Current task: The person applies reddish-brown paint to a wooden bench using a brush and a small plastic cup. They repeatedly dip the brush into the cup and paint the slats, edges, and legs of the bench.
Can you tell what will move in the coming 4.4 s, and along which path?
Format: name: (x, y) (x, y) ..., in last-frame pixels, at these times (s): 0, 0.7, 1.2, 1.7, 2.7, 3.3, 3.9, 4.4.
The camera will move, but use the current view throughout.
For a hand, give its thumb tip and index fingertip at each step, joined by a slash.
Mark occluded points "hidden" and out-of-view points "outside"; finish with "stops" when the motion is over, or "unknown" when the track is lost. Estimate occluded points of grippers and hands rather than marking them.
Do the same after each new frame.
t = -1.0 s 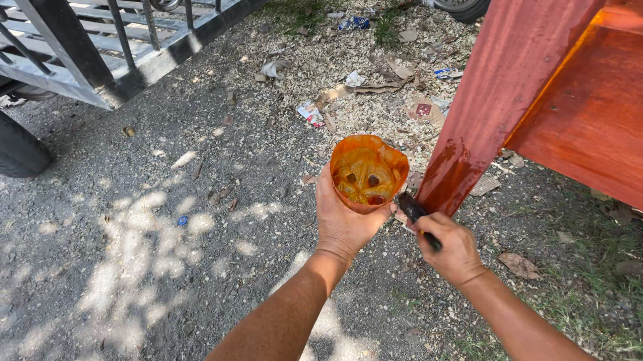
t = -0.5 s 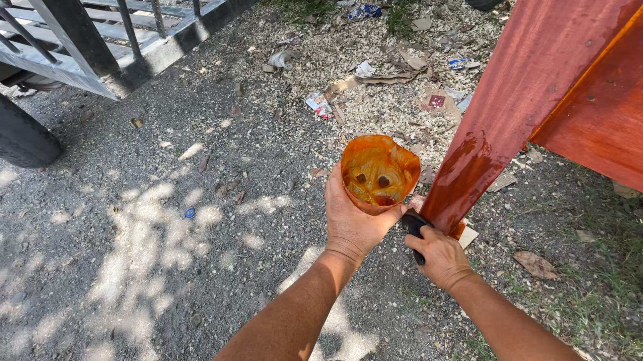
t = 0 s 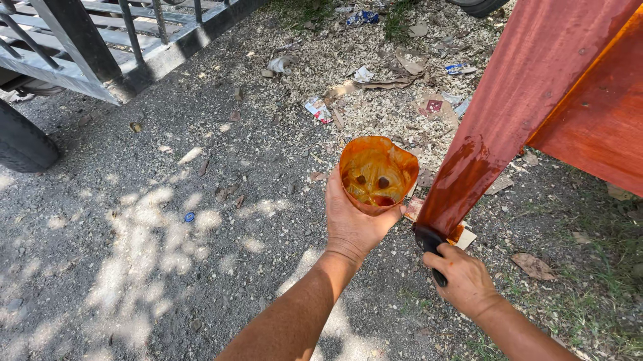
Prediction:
orange-stained plastic cup: (378, 175) (396, 173) (400, 162) (392, 163) (385, 141) (415, 95) (397, 69) (395, 50)
black-handled paintbrush: (431, 249) (440, 245) (518, 189) (419, 224) (467, 228) (583, 121) (546, 82) (525, 94)
left hand: (405, 208)/(352, 158) (423, 208)/(369, 155) (426, 199)/(366, 144) (415, 200)/(356, 147) (409, 179)/(349, 127) (444, 138)/(377, 80) (429, 112)/(359, 51) (432, 94)/(353, 34)
right hand: (438, 278)/(429, 260) (443, 268)/(436, 256) (515, 221)/(519, 211) (419, 242)/(418, 234) (475, 259)/(461, 243) (578, 194)/(567, 184) (561, 115)/(556, 95) (499, 174)/(488, 148)

